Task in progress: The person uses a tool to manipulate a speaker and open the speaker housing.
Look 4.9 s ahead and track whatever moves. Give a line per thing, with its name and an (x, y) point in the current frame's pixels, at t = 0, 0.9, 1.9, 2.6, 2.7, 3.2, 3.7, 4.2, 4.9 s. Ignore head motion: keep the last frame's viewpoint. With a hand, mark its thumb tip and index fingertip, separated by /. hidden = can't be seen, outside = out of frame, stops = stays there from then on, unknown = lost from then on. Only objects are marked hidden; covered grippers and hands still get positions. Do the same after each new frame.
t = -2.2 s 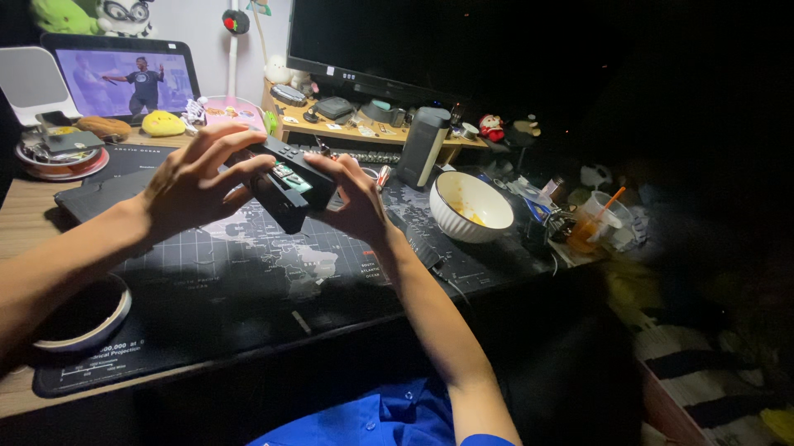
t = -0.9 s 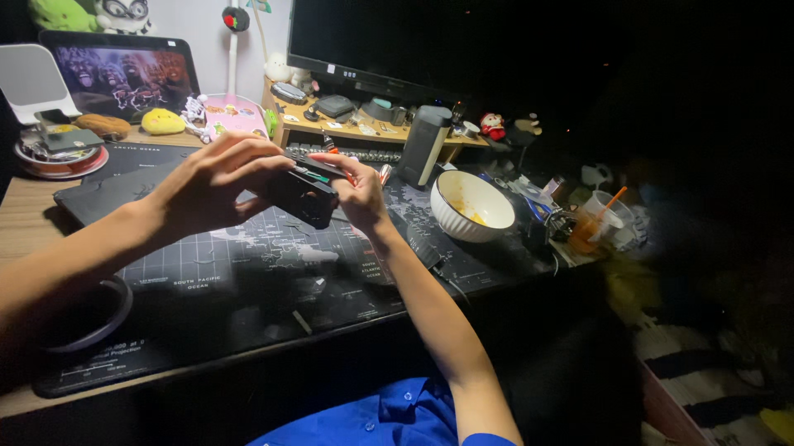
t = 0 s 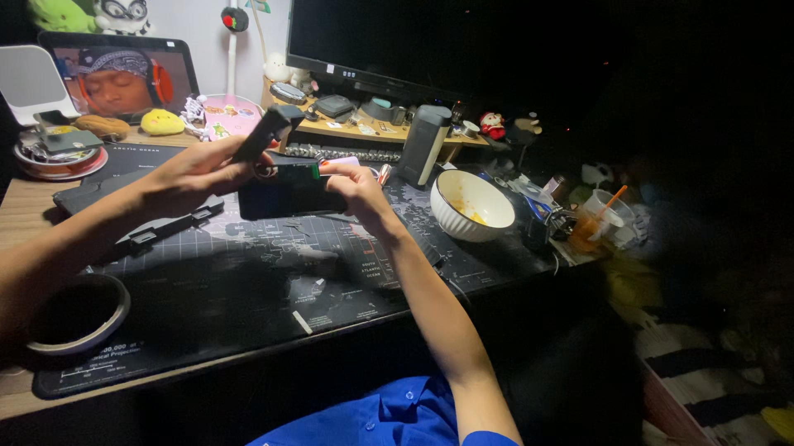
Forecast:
black speaker housing: (285, 193) (274, 234) (271, 256) (271, 256) (271, 256) (271, 256) (271, 256) (283, 257) (286, 257)
black speaker driver panel: (263, 140) (253, 183) (265, 203) (270, 207) (270, 206) (272, 209) (267, 214) (267, 222) (279, 228)
green circuit board: (315, 172) (269, 207) (271, 228) stops
orange and black screwdriver: hidden hidden (314, 172) (314, 172) (314, 172) (314, 172) (297, 192) (292, 251) (295, 263)
left hand: (249, 170)/(270, 163) (247, 172)/(267, 183) (245, 166)/(269, 188) (236, 195)/(246, 192) (238, 197)/(247, 195) (240, 196)/(249, 199) (236, 206)/(240, 209) (235, 223)/(242, 224) (243, 231)/(284, 221)
right hand: (329, 186)/(311, 177) (305, 216)/(302, 221) (304, 220)/(297, 180) (305, 220)/(300, 188) (305, 218)/(300, 186) (307, 218)/(299, 190) (282, 246)/(285, 232) (300, 270)/(297, 276) (296, 287)/(301, 290)

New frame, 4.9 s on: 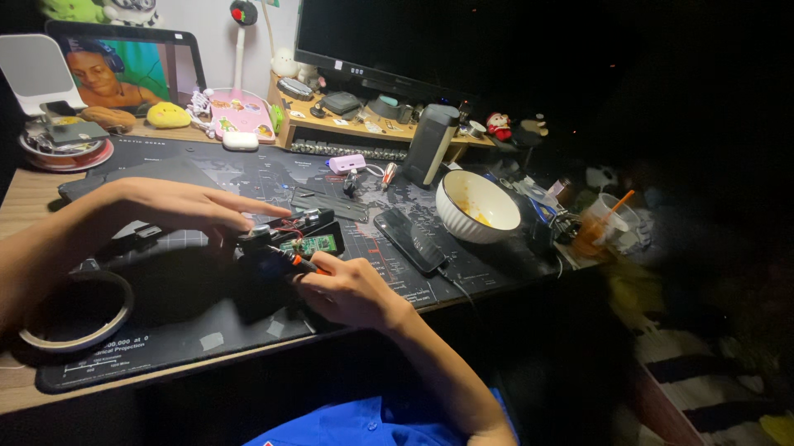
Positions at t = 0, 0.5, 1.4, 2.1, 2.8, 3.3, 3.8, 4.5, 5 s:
black speaker housing: (293, 256) (291, 259) (293, 272) stops
black speaker driver panel: (285, 227) (284, 226) (291, 243) (290, 245) (292, 245) (293, 245) stops
green circuit board: (310, 245) (310, 245) (313, 266) (310, 267) (307, 266) (316, 263) (314, 260) (307, 260) (305, 262)
orange and black screwdriver: (301, 263) (308, 256) (342, 240) (340, 240) (351, 231) (352, 228) (348, 231) stops
left hand: (249, 229)/(291, 219) (251, 258)/(295, 219) (247, 270)/(304, 205) (246, 276)/(304, 213) (245, 266)/(299, 211) (245, 271)/(294, 216) (252, 265)/(292, 230) (240, 258)/(284, 243) (242, 256)/(277, 242)
right hand: (301, 286)/(306, 289) (309, 280)/(286, 265) (314, 274)/(319, 257) (309, 274)/(318, 258) (324, 275)/(334, 257) (328, 275)/(337, 257) (328, 271)/(334, 252) (328, 266)/(331, 249) (327, 274)/(329, 255)

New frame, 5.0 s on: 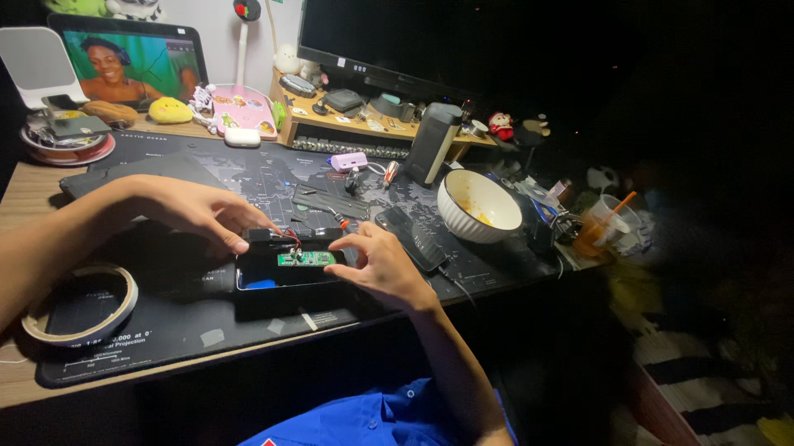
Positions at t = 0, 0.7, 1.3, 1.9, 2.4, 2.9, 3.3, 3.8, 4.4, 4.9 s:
green circuit board: (306, 259) (305, 258) (308, 255) (305, 255) (305, 253) (306, 250) (311, 246) (312, 242) (315, 250) (318, 250)
orange and black screwdriver: (347, 227) (340, 229) (347, 223) (346, 223) (344, 220) (348, 215) (351, 214) (352, 214) (339, 217) (326, 219)
left hand: (243, 252)/(278, 239) (242, 255)/(285, 243) (241, 255)/(283, 240) (241, 259)/(285, 245) (245, 249)/(293, 229) (276, 263)/(302, 240) (280, 248)/(295, 236) (283, 240)/(289, 236) (288, 241)/(299, 240) (291, 248)/(295, 242)
right hand: (329, 271)/(330, 253) (331, 264)/(329, 248) (330, 263)/(330, 248) (330, 261)/(329, 248) (334, 250)/(329, 243) (331, 247)/(327, 232) (332, 245)/(327, 228) (327, 253)/(331, 225) (318, 258)/(317, 236) (310, 261)/(304, 243)

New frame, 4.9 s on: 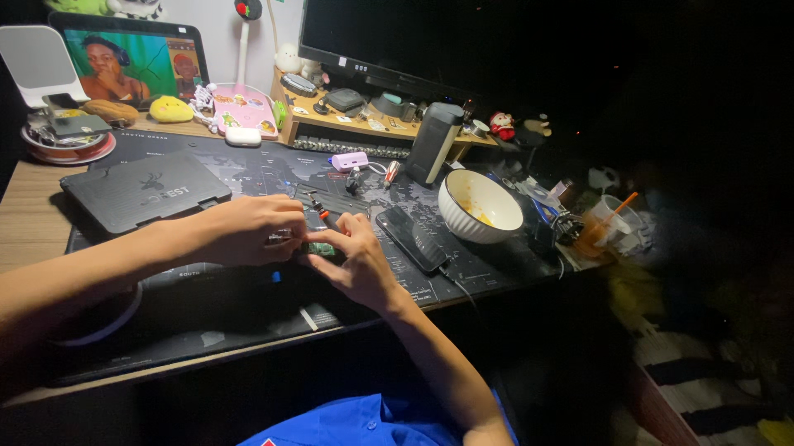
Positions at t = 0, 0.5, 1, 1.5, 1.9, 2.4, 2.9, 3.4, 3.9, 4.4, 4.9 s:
black speaker driver panel: hidden hidden hidden hidden hidden hidden hidden (297, 232) (278, 220) (273, 216) (265, 214)
green circuit board: (319, 248) (321, 250) (324, 252) (322, 254) (323, 253) (320, 252) (318, 252) (314, 252) (301, 251) (300, 252) (294, 247)
left hand: (292, 246)/(296, 240) (292, 241)/(294, 242) (294, 238)/(306, 235) (294, 245)/(299, 239) (293, 245)/(300, 236) (293, 244)/(299, 237) (286, 234)/(291, 237) (284, 225)/(310, 222) (271, 199)/(287, 187) (269, 190)/(274, 188) (260, 181)/(261, 184)
right hand: (311, 259)/(305, 241) (315, 257)/(306, 245) (314, 256)/(310, 253) (311, 252)/(314, 257) (310, 256)/(310, 250) (310, 255)/(308, 247) (310, 254)/(306, 245) (312, 256)/(309, 247) (310, 258)/(309, 240) (308, 261)/(305, 242) (308, 257)/(301, 245)

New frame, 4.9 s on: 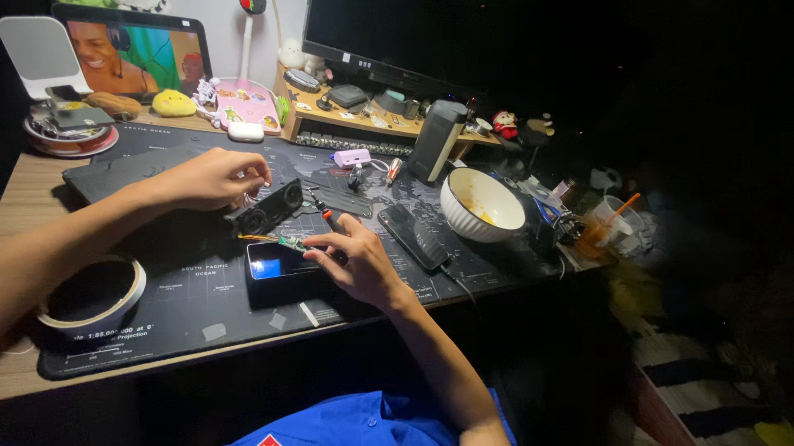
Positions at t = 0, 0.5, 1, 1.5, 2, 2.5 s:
black speaker driver panel: (268, 211) (264, 209) (268, 208) (283, 212) stops
left hand: (262, 178)/(264, 181) (255, 182)/(261, 183) (265, 187)/(266, 187) (260, 211)/(279, 200) (266, 210)/(288, 200) (269, 203)/(281, 197)

